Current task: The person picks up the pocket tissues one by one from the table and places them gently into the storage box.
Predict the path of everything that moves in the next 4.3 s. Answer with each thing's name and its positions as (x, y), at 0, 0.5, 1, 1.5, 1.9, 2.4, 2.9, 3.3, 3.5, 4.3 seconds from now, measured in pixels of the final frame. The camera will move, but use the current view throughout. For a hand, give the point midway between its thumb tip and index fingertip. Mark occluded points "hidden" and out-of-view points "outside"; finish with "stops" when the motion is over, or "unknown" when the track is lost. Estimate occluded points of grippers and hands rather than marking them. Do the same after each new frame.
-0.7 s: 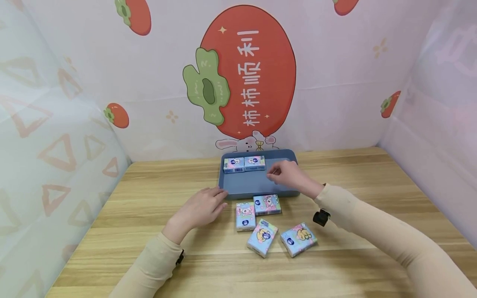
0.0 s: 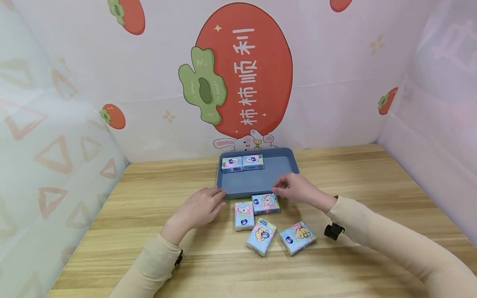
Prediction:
right hand: (271, 192) (277, 200) (281, 207) (286, 216) (288, 228) (292, 233) (295, 233) (295, 234) (295, 235) (293, 232)

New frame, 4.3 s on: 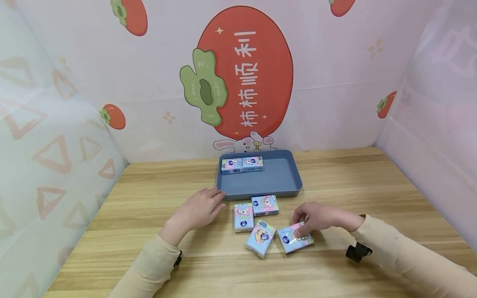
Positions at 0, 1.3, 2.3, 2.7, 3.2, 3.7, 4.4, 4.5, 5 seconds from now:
blue pocket tissue pack with yellow cartoon: (295, 238) (295, 222) (292, 203) (291, 194) (290, 186) (287, 181) (287, 176) (287, 175) (285, 170)
right hand: (292, 233) (293, 217) (292, 197) (292, 189) (290, 181) (288, 177) (288, 171) (288, 171) (285, 168)

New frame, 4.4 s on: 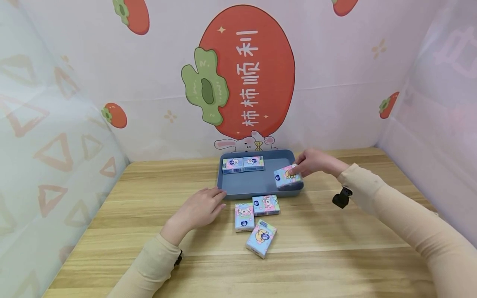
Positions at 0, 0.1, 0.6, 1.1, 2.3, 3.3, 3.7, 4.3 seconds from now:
blue pocket tissue pack with yellow cartoon: (288, 176) (288, 175) (286, 170) (282, 166) (277, 160) stops
right hand: (289, 172) (289, 171) (286, 168) (282, 163) (276, 158) stops

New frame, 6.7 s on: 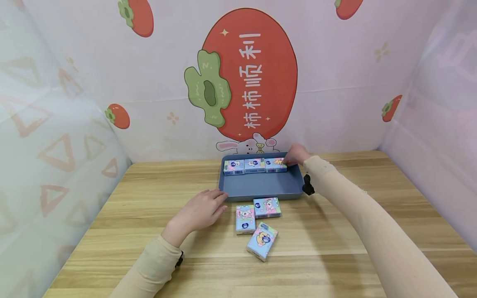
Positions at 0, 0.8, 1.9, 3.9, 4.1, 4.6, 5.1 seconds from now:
right hand: (282, 161) (281, 162) (281, 155) (263, 213) (262, 219) (259, 230) (258, 234)

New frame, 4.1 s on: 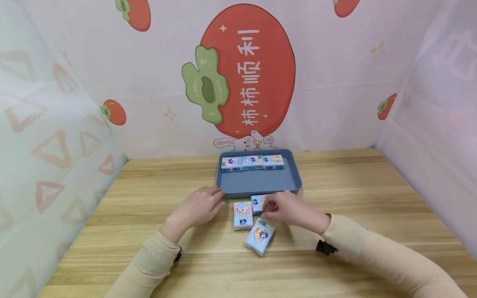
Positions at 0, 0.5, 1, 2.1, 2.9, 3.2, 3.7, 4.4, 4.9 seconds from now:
blue pocket tissue pack with yellow cartoon: (260, 237) (260, 237) (259, 237) (260, 238) (262, 239) (263, 239) (264, 234) (263, 213) (260, 195)
right hand: (260, 216) (257, 226) (255, 230) (256, 231) (260, 233) (261, 231) (263, 225) (266, 204) (265, 189)

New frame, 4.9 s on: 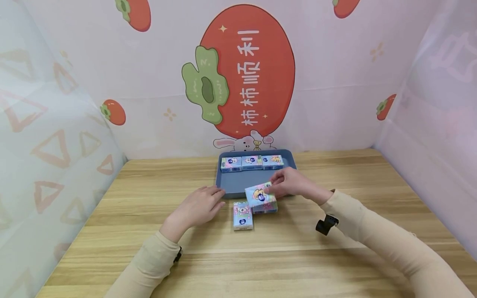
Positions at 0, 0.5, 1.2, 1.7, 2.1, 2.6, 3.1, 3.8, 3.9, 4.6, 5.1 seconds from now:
blue pocket tissue pack with yellow cartoon: (260, 195) (255, 182) (249, 172) (245, 170) (241, 172) (238, 172) (236, 174) (232, 175) stops
right hand: (264, 189) (260, 177) (252, 168) (246, 167) (242, 168) (239, 168) (238, 167) stops

